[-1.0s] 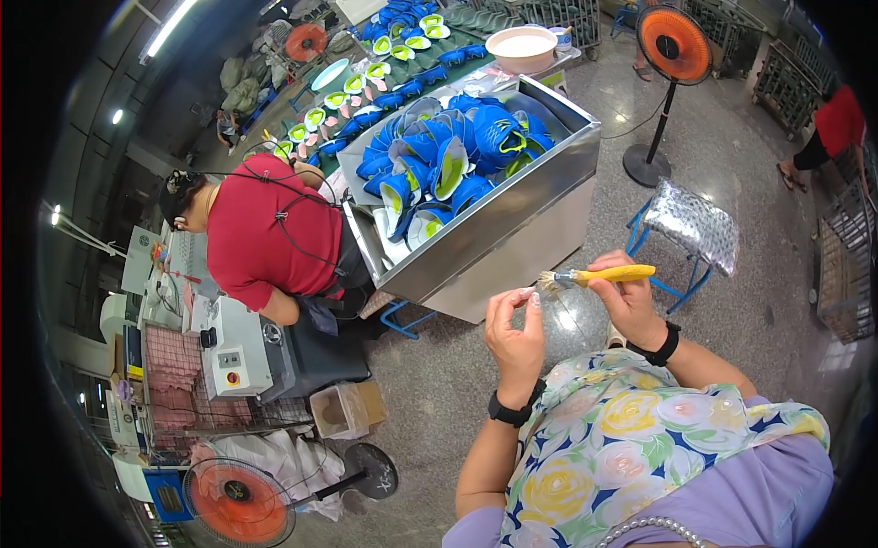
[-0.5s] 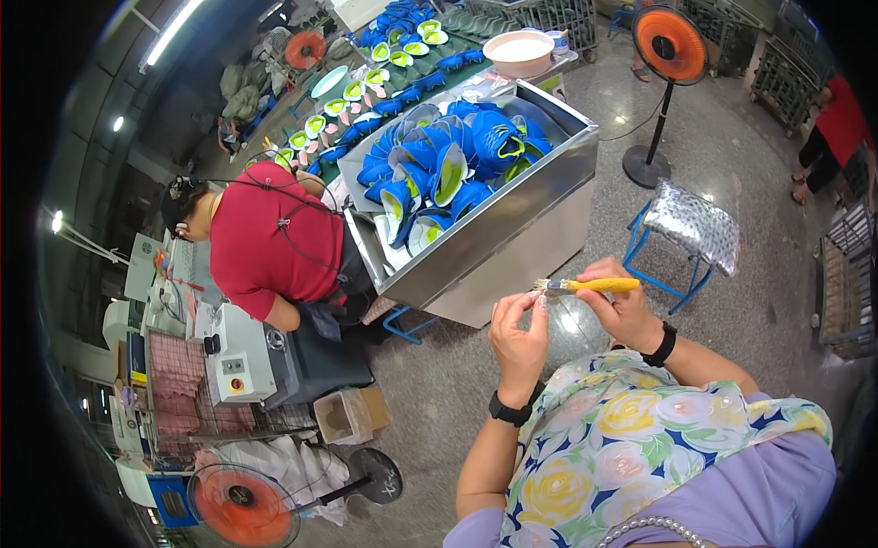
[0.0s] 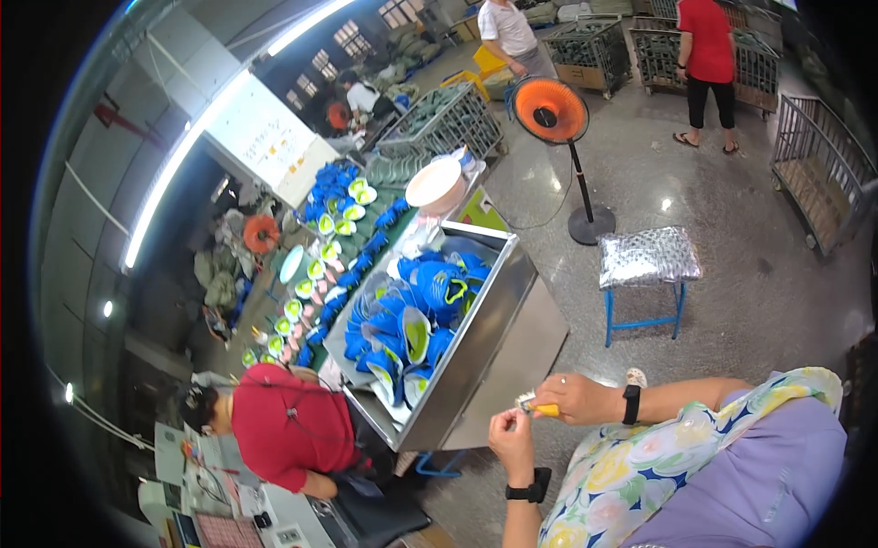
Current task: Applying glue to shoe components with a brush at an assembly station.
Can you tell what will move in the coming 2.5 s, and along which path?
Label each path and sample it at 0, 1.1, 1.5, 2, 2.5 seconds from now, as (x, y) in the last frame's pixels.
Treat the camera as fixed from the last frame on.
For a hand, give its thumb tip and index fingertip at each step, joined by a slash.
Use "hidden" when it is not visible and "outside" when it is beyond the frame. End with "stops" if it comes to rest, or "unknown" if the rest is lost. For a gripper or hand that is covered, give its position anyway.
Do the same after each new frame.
yellow-handled glue brush: (540, 408) (584, 279) (582, 264) (580, 249) (581, 232)
left hand: (518, 413)/(516, 415) (514, 367)/(511, 366) (550, 296)/(541, 287) (575, 247)/(557, 227) (564, 232)/(559, 231)
right hand: (542, 417)/(534, 406) (594, 263)/(593, 277) (578, 246)/(580, 262) (578, 234)/(576, 248) (588, 219)/(585, 235)

